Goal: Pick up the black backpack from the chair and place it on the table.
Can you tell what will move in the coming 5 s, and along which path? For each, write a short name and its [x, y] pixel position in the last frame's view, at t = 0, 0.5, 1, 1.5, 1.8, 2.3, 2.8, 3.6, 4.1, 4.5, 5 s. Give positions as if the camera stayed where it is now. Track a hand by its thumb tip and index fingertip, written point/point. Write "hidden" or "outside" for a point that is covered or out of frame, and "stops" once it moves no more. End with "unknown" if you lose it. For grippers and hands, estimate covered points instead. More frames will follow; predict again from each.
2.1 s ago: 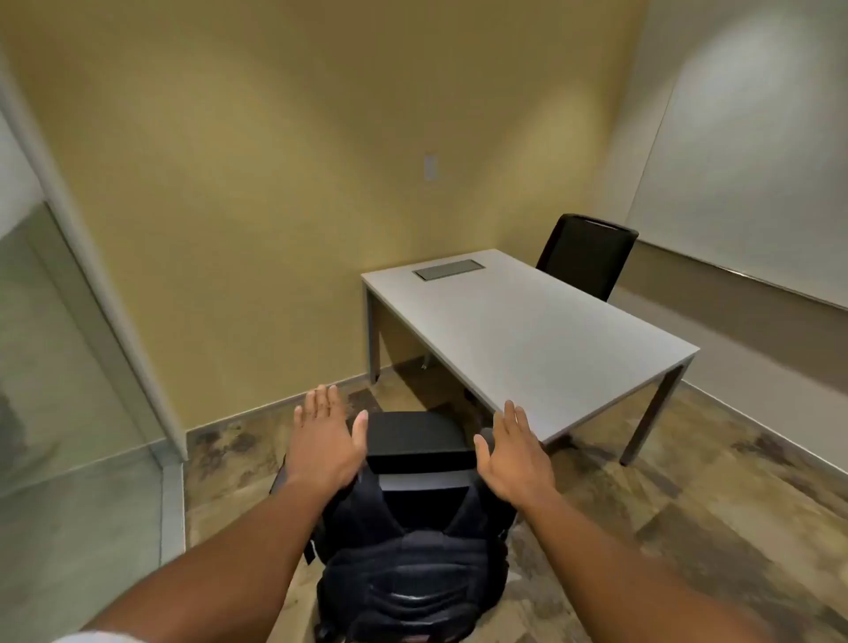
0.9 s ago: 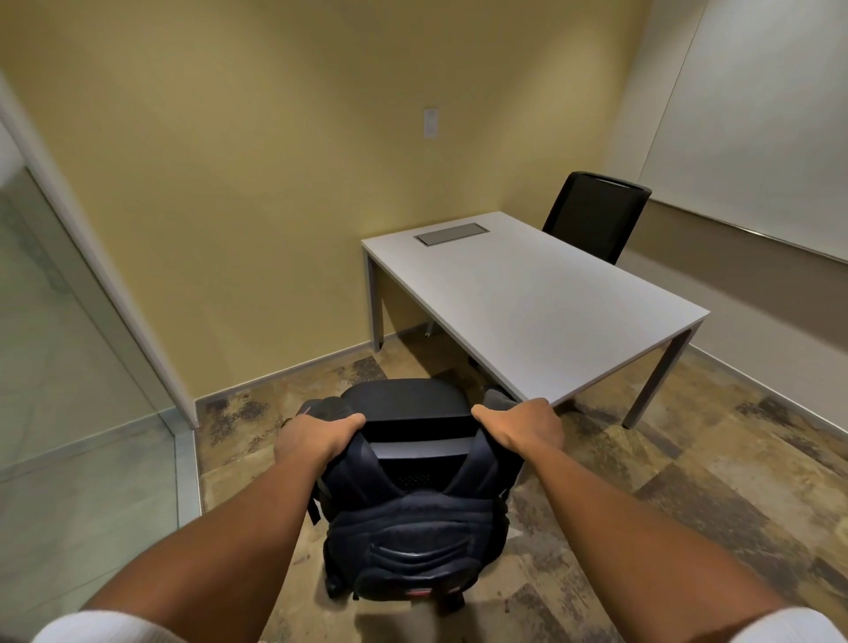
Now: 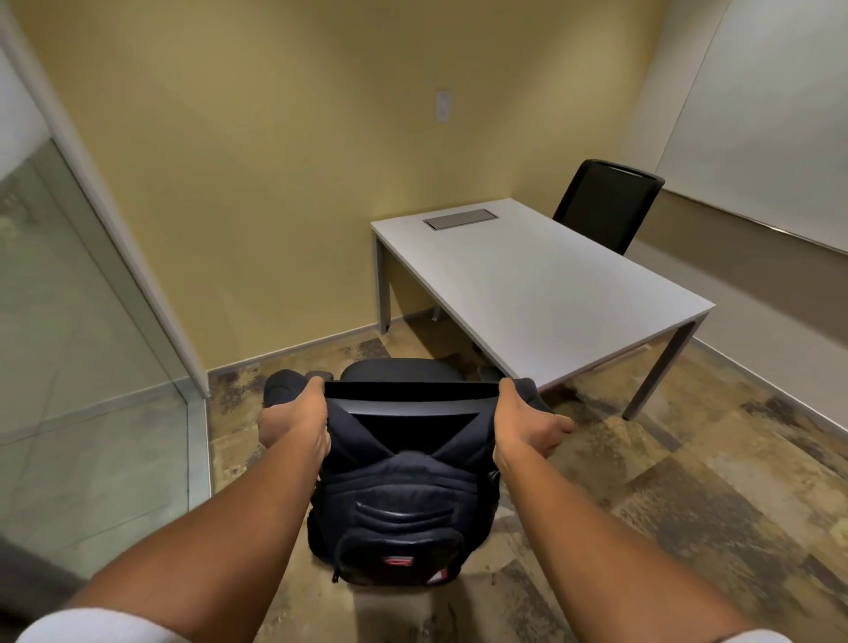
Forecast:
black backpack with red logo: [404, 504] [424, 553] [422, 612] outside outside [293, 582] [173, 477] [129, 183] [122, 177] [144, 175] [180, 154]
left hand: [324, 374]/[299, 407] [320, 408]/[283, 445] [274, 418]/[281, 447] [212, 479]/[273, 483] [186, 423]/[220, 473] [40, 383]/[70, 407] outside outside outside [9, 80]/[46, 105] [88, 76]/[114, 97]
right hand: [507, 378]/[549, 416] [510, 393]/[555, 423] [491, 360]/[549, 380] [528, 261]/[588, 279] [509, 217]/[538, 226] [467, 289]/[432, 315] [439, 179]/[386, 215] [312, 29]/[292, 74] [269, 61]/[258, 90] [264, 78]/[255, 106] [284, 84]/[279, 104]

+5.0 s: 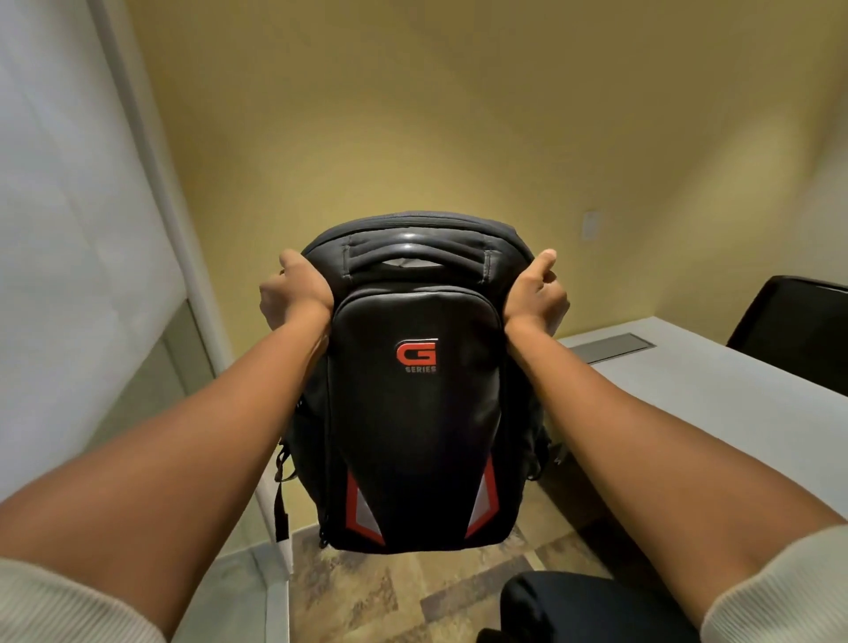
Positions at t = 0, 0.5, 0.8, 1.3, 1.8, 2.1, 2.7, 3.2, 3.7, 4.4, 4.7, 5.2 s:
black backpack with red logo: [415, 382] [436, 345] [450, 323] [492, 303] [536, 295] [552, 297] [563, 305] [560, 304] [555, 314] [558, 313] [562, 314] [566, 308]
left hand: [282, 259]/[305, 278] [345, 240]/[358, 257] [375, 224]/[386, 239] [436, 221]/[447, 233] [489, 216]/[497, 226] [508, 218]/[515, 229] [522, 240]/[530, 247] [530, 260]/[533, 257] [530, 267]/[535, 267] [538, 273]/[544, 276] [540, 275]/[550, 275] [545, 272]/[555, 275]
right hand: [559, 251]/[525, 272] [532, 243]/[507, 264] [533, 232]/[517, 248] [562, 226]/[543, 238] [599, 230]/[580, 237] [609, 238]/[594, 242] [618, 244]/[606, 248] [608, 249]/[604, 251] [606, 261]/[594, 266] [603, 260]/[591, 265] [609, 265]/[599, 269] [616, 268]/[614, 275]

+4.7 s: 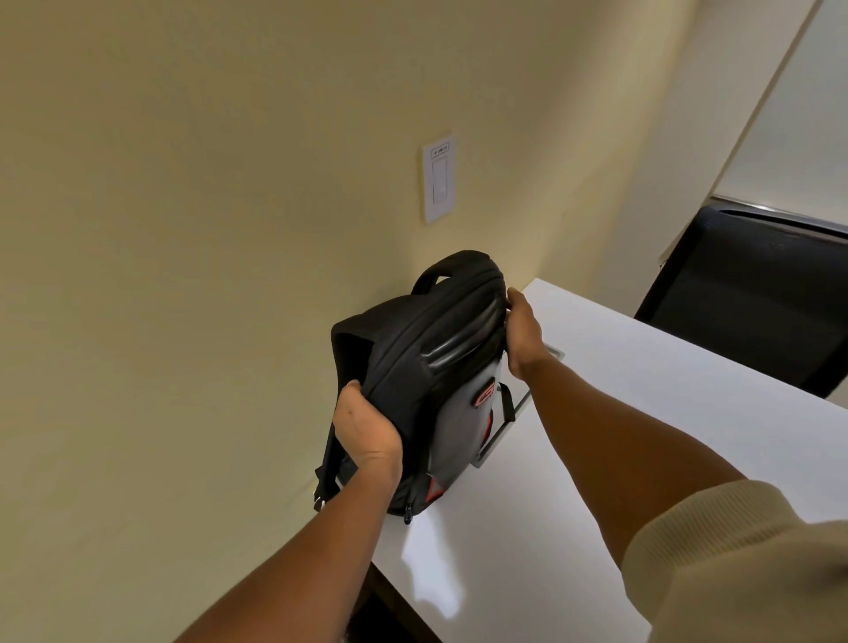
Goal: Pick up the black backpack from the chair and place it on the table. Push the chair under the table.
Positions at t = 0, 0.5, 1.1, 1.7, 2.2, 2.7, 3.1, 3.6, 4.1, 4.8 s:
left hand: [350, 389]/[379, 381] [361, 399]/[393, 391] [345, 505]/[351, 457] outside unknown
right hand: [507, 295]/[487, 308] [538, 327]/[528, 328] [527, 516]/[558, 472] outside unknown

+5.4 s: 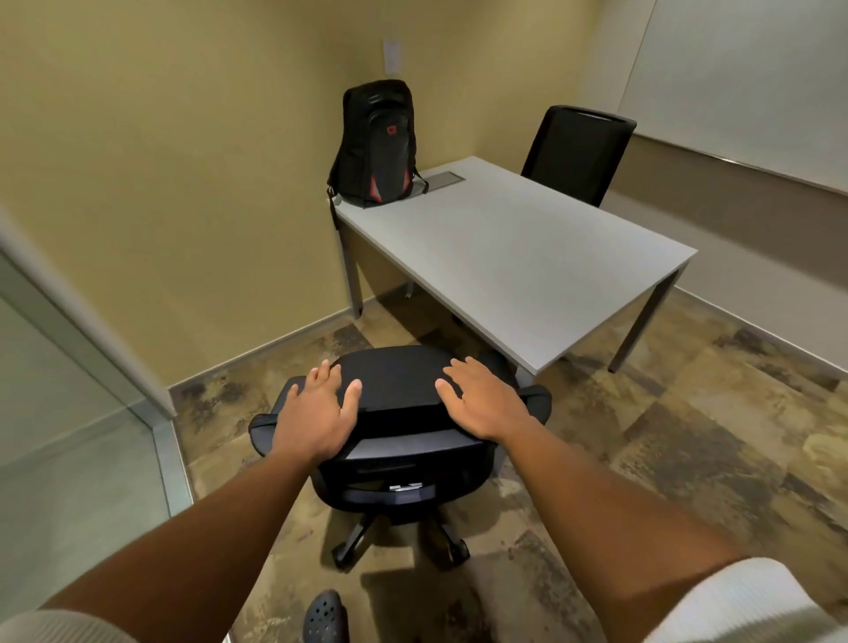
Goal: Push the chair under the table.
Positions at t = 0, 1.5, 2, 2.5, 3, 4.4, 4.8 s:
black office chair with armrests: [401, 437] [380, 400] [382, 377] [385, 361] [385, 353] [384, 347] [383, 344]
left hand: [355, 381]/[336, 361] [306, 320]/[302, 304] [302, 282]/[302, 270] [301, 257]/[306, 249] [310, 241]/[316, 235] [295, 214]/[310, 207] [293, 211]/[308, 203]
right hand: [440, 380]/[446, 366] [381, 325]/[404, 317] [365, 295]/[390, 297] [356, 273]/[384, 274] [358, 259]/[385, 263] [329, 233]/[356, 242] [322, 232]/[351, 241]

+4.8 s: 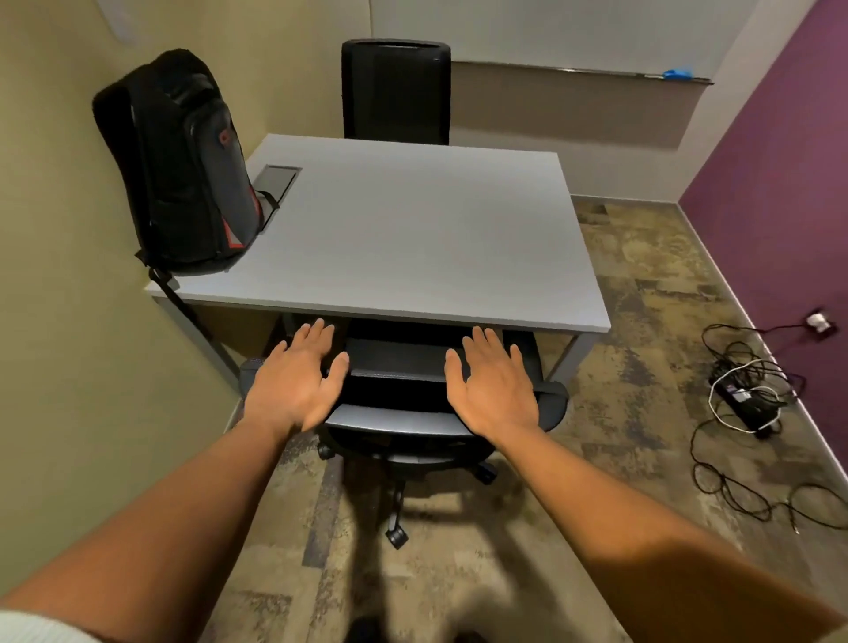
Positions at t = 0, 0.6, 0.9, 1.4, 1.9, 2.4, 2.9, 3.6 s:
black office chair with armrests: [401, 411] [383, 406] [385, 389] [376, 345] [378, 319] [383, 301] stops
left hand: [342, 352]/[329, 322] [334, 344]/[323, 312] [336, 328]/[324, 300] [333, 278]/[323, 254] [337, 249]/[328, 229] [346, 233]/[337, 216] stops
right hand: [453, 354]/[468, 337] [467, 354]/[486, 340] [466, 332]/[484, 320] [440, 293]/[462, 287] [437, 267]/[457, 264] [439, 247]/[458, 246] [443, 238]/[462, 238] [441, 242]/[462, 239]

